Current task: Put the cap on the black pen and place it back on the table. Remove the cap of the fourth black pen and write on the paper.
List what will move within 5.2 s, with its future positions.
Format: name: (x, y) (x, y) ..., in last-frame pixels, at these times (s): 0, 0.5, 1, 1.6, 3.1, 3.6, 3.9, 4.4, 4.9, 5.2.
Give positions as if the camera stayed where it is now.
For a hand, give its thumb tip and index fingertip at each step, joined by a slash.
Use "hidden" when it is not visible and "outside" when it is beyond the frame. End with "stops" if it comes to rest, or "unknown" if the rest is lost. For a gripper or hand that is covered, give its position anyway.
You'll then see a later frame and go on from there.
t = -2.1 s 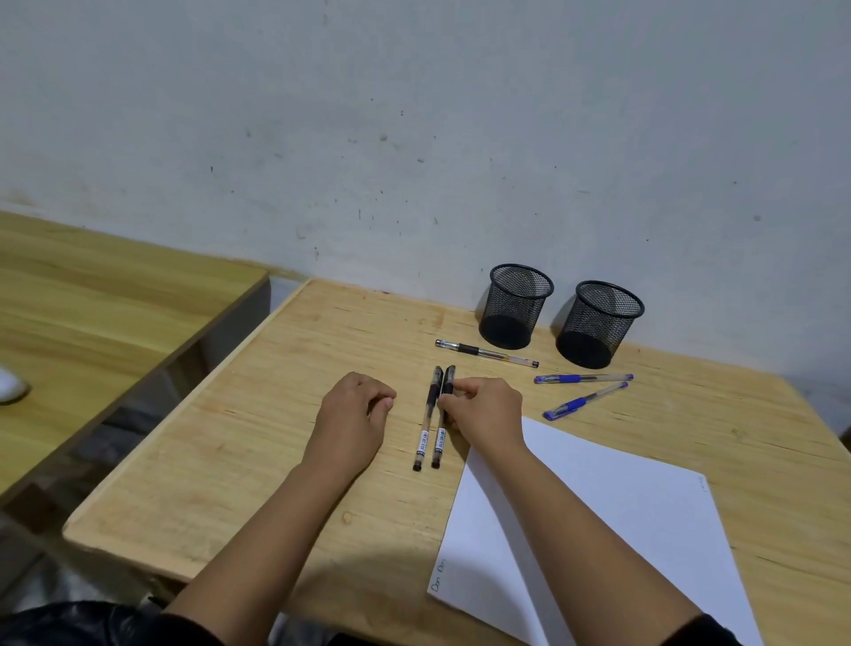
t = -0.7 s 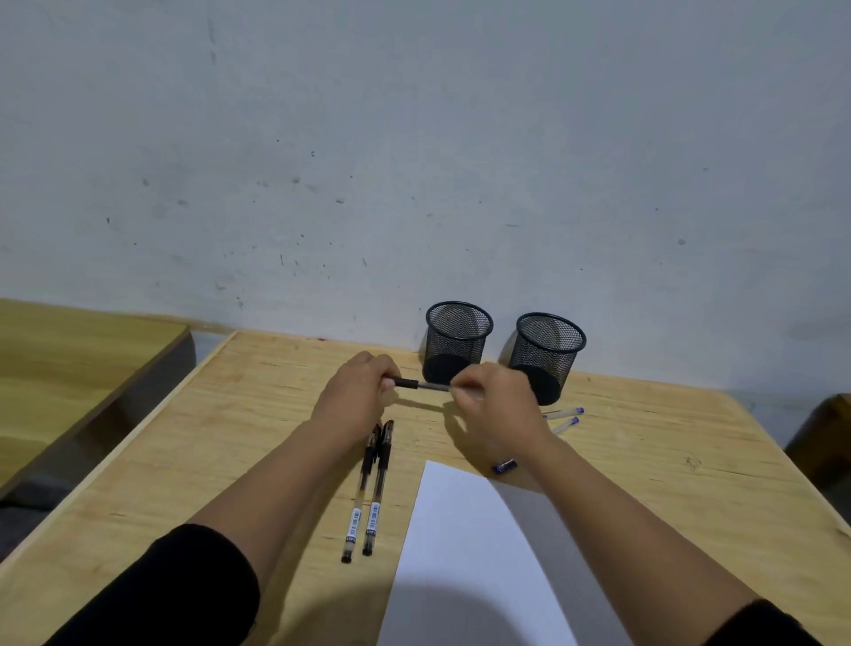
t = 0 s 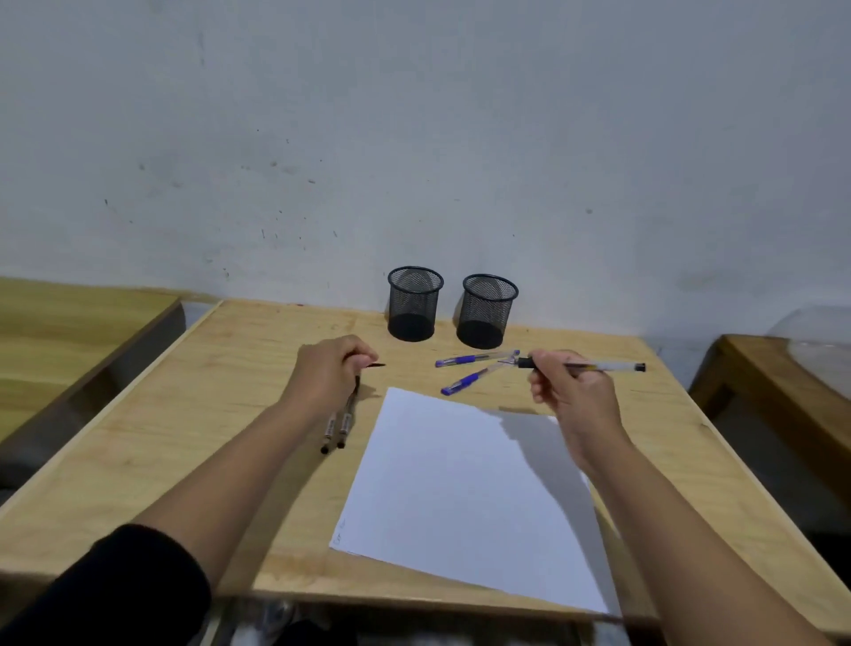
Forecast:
black gel pen: (574, 365) (544, 412) (441, 430) (389, 446) (389, 449) (391, 448) (396, 444) (479, 427) (515, 408) (508, 399)
clear pen cap with black clip: (368, 364) (426, 415) (417, 421) (417, 421) (417, 421) (417, 421) (417, 421) (417, 421) (427, 414) (434, 402)
left hand: (363, 352)/(377, 355) (428, 420)/(436, 409) (346, 515)/(353, 493) (341, 521)/(347, 493) (339, 521)/(348, 492) (339, 522)/(348, 493) (339, 521)/(347, 494) (384, 454)/(390, 430) (422, 414)/(426, 412) (432, 402)/(443, 397)
right hand: (532, 350)/(527, 357) (499, 403)/(491, 399) (400, 451)/(395, 465) (359, 483)/(353, 495) (356, 487)/(350, 499) (358, 484)/(352, 495) (363, 476)/(356, 488) (438, 417)/(421, 419) (483, 409)/(481, 414) (478, 396)/(477, 403)

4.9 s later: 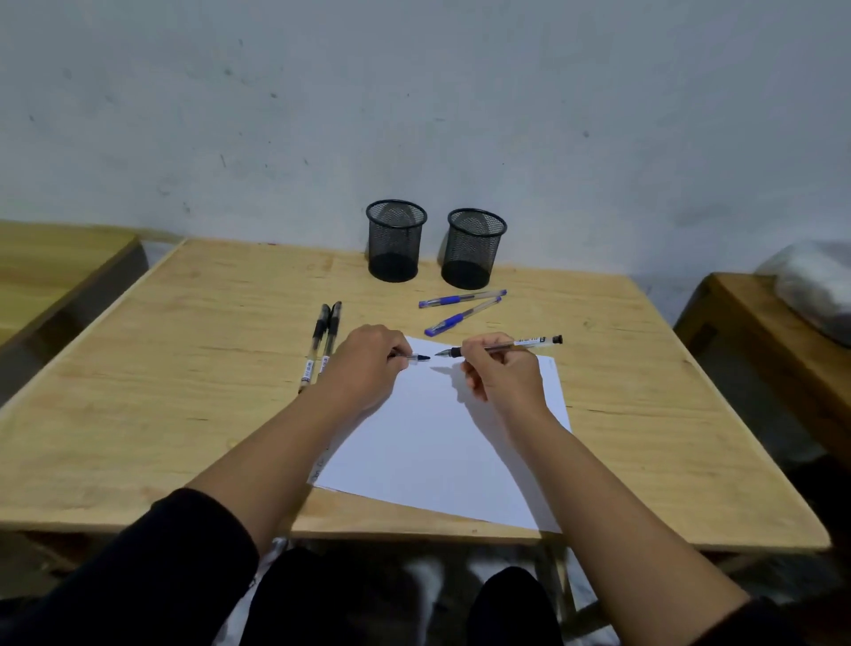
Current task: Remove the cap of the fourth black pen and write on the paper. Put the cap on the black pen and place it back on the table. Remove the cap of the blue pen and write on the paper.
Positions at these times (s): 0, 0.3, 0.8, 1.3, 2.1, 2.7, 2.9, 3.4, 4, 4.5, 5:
black gel pen: (501, 346) (494, 337) (484, 334) (366, 365) (346, 338) (339, 350) stops
blue gel pen: (463, 316) (463, 316) (463, 316) (463, 316) (463, 316) (463, 316) (463, 316) (461, 318) (469, 319) (471, 294) (506, 310)
clear pen cap with black clip: (410, 356) (417, 342) (417, 342) (338, 301) (356, 299) (345, 314) stops
clear pen cap with blue clip: (435, 329) (435, 329) (435, 329) (435, 329) (435, 329) (435, 329) (435, 329) (436, 330) (439, 324) (423, 302) (440, 313)
left hand: (405, 355)/(410, 353) (415, 342)/(427, 337) (401, 338)/(417, 339) (336, 293)/(358, 282) (281, 343)/(286, 337) (281, 341)/(286, 335) (286, 336)/(288, 332) (421, 322)/(405, 305) (432, 317)/(435, 310) (425, 300)/(434, 296) (444, 310)/(452, 305)
right hand: (468, 348)/(465, 353) (463, 335)/(461, 342) (440, 333)/(446, 343) (368, 362)/(366, 347) (347, 321)/(355, 297) (347, 320)/(343, 316) (359, 320)/(358, 310) (466, 327)/(460, 312) (465, 314)/(458, 313) (499, 286)/(493, 283) (467, 304)/(461, 308)

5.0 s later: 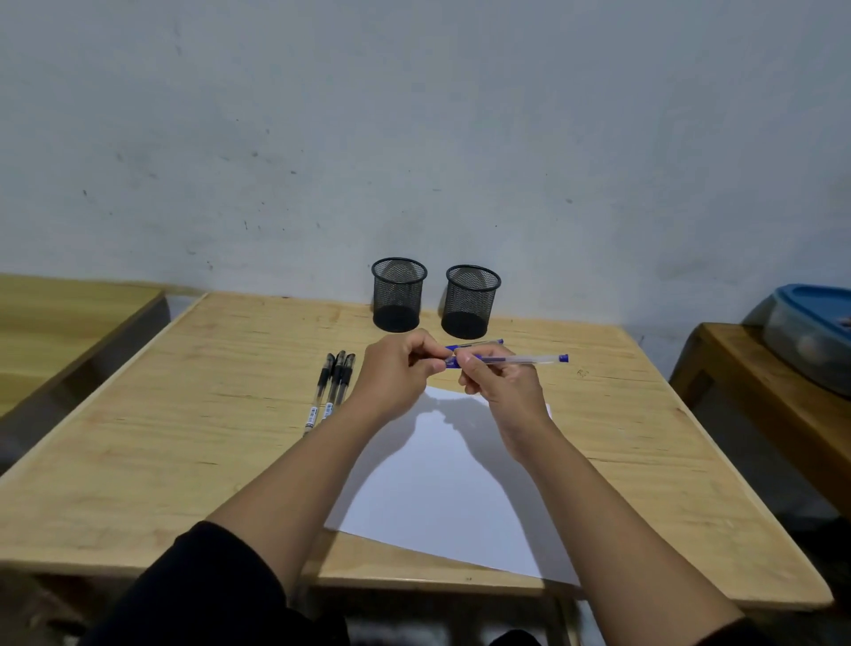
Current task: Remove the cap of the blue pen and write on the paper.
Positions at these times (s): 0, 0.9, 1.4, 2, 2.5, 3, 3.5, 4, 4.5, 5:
blue gel pen: (497, 360) (534, 391) (427, 398) (381, 405) (374, 413) (378, 411) (377, 411) (412, 431) (493, 418) (522, 374)
clear pen cap with blue clip: (436, 362) (428, 398) (416, 396) (416, 396) (416, 396) (416, 396) (416, 396) (416, 396) (421, 394) (441, 386)
left hand: (439, 360)/(447, 355) (420, 394)/(431, 383) (331, 486)/(334, 469) (332, 492)/(327, 482) (330, 490)/(325, 479) (330, 490)/(325, 481) (331, 489)/(326, 479) (329, 481)/(330, 457) (414, 391)/(414, 376) (428, 383)/(433, 378)
right hand: (461, 355)/(455, 358) (496, 383)/(484, 384) (384, 420)/(378, 431) (345, 450)/(342, 456) (340, 457)/(333, 464) (342, 453)/(336, 461) (342, 453)/(335, 459) (368, 429)/(353, 423) (463, 409)/(464, 401) (492, 373)/(487, 379)

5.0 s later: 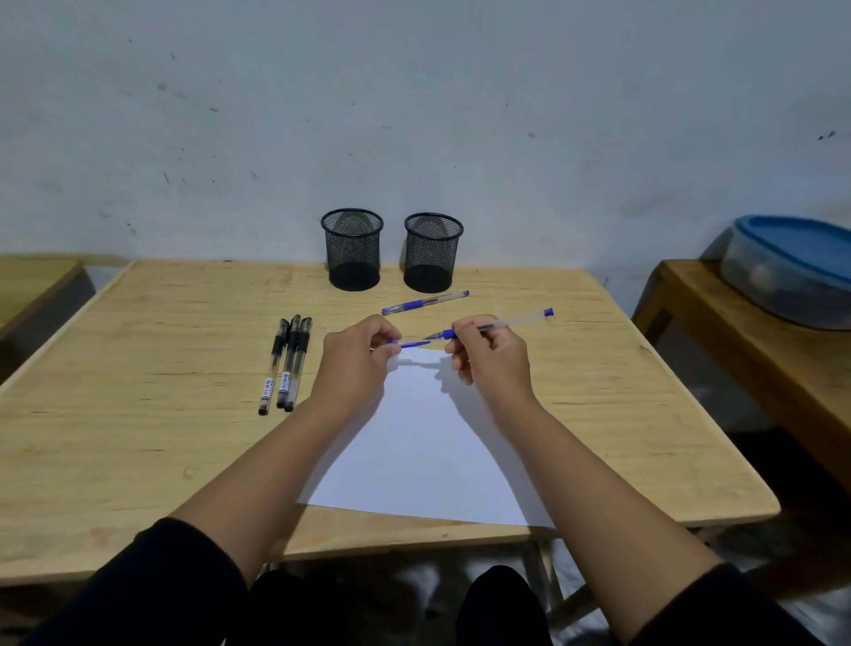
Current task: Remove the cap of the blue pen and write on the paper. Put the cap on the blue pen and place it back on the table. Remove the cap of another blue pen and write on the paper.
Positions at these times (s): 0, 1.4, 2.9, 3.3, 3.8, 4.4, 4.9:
blue gel pen: (489, 325) (424, 347) (433, 373) stops
blue gel pen: (425, 302) (425, 302) (421, 297) (461, 288) (560, 309) (512, 342) (381, 366)
clear pen cap with blue clip: (406, 344) (409, 295) (435, 338) stops
clear pen cap with blue clip: (394, 309) (394, 309) (389, 297) (399, 296) (369, 305) (401, 336) (394, 339)
left hand: (392, 342)/(397, 337) (392, 298)/(394, 281) (384, 290)/(389, 293) (392, 293)/(407, 289) (353, 301)/(365, 300) (391, 335)/(394, 325) (300, 455)/(302, 441)
right hand: (459, 326)/(454, 333) (424, 350)/(424, 347) (429, 295)/(427, 297) (430, 282)/(425, 285) (520, 295)/(514, 303) (476, 333)/(466, 331) (343, 382)/(331, 389)

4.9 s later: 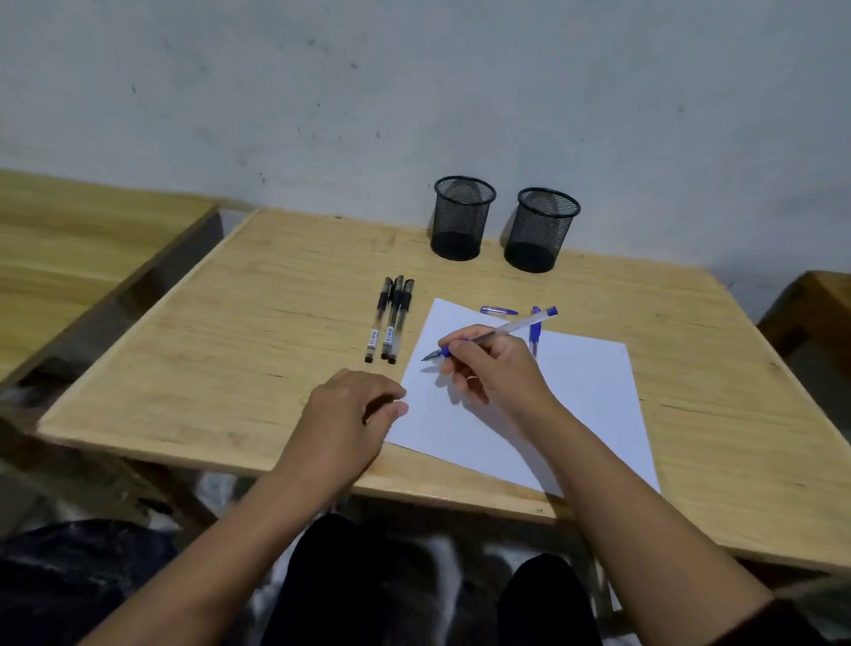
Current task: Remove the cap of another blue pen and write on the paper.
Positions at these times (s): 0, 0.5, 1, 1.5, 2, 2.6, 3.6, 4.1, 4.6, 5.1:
blue gel pen: (491, 334) (452, 332) (447, 334) (451, 333) (461, 328) (577, 335) (610, 308) (608, 308) (581, 302) (564, 332)
clear pen cap with blue clip: (499, 310) (499, 310) (499, 310) (499, 310) (499, 310) (499, 310) (534, 299) (541, 305) (528, 288) (561, 279)
left hand: (402, 406)/(404, 393) (400, 406)/(401, 396) (401, 405)/(400, 398) (400, 406)/(400, 395) (397, 401)/(399, 391) (476, 322)/(477, 303) (523, 296)/(535, 296) (531, 301)/(545, 300) (522, 283)/(537, 284) (538, 282)/(544, 264)
right hand: (450, 343)/(440, 348) (420, 358)/(413, 368) (413, 366)/(407, 372) (416, 363)/(411, 370) (424, 351)/(415, 356) (537, 321)/(535, 325) (579, 295)/(573, 297) (570, 296)/(562, 300) (597, 301)/(591, 292) (568, 346)/(563, 340)

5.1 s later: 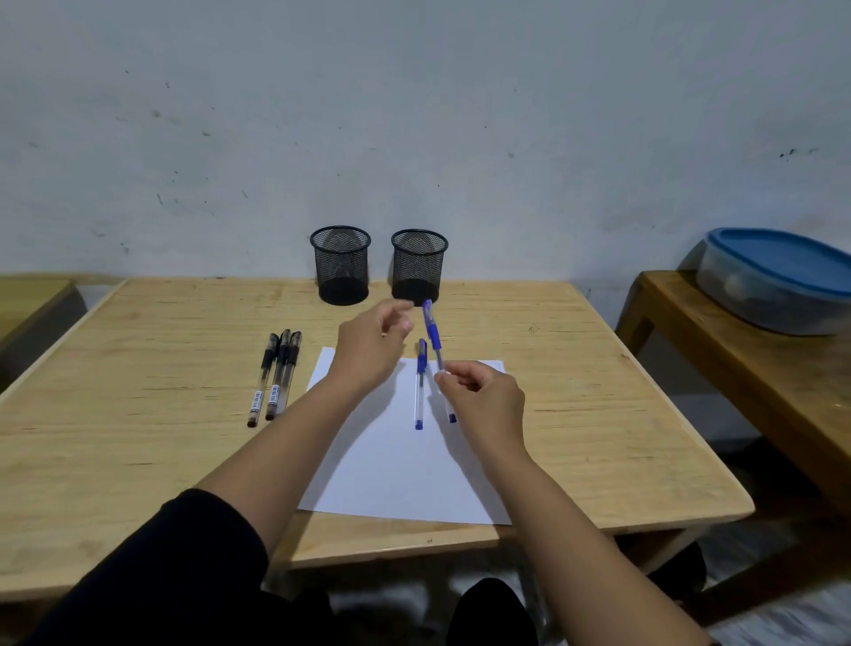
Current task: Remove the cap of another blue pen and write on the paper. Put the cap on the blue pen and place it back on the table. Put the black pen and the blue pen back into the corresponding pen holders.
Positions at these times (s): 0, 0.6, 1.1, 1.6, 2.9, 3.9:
black gel pen: (289, 373) (289, 373) (290, 367) (285, 368) (293, 357) (316, 173)
black gel pen: (278, 374) (278, 374) (280, 367) (282, 366) (287, 359) (315, 172)
black gel pen: (263, 380) (263, 380) (265, 372) (276, 369) (279, 358) (309, 180)
blue gel pen: (420, 384) (420, 384) (421, 383) (423, 379) (410, 356) (399, 194)
blue gel pen: (440, 361) (436, 380) (430, 381) (432, 378) (419, 355) (408, 194)
clear pen cap with blue clip: (422, 350) (422, 350) (420, 349) (414, 347) (394, 324) (383, 165)
clear pen cap with blue clip: (428, 313) (428, 348) (427, 348) (421, 346) (400, 323) (391, 160)
left hand: (408, 319)/(413, 301) (394, 375)/(393, 358) (308, 356)/(298, 335) (289, 362)/(279, 340) (290, 358)/(280, 321) (320, 176)/(292, 152)
right hand: (443, 374)/(440, 369) (443, 389)/(442, 407) (415, 363)/(435, 345) (420, 369)/(427, 362) (412, 352)/(412, 339) (400, 194)/(396, 176)

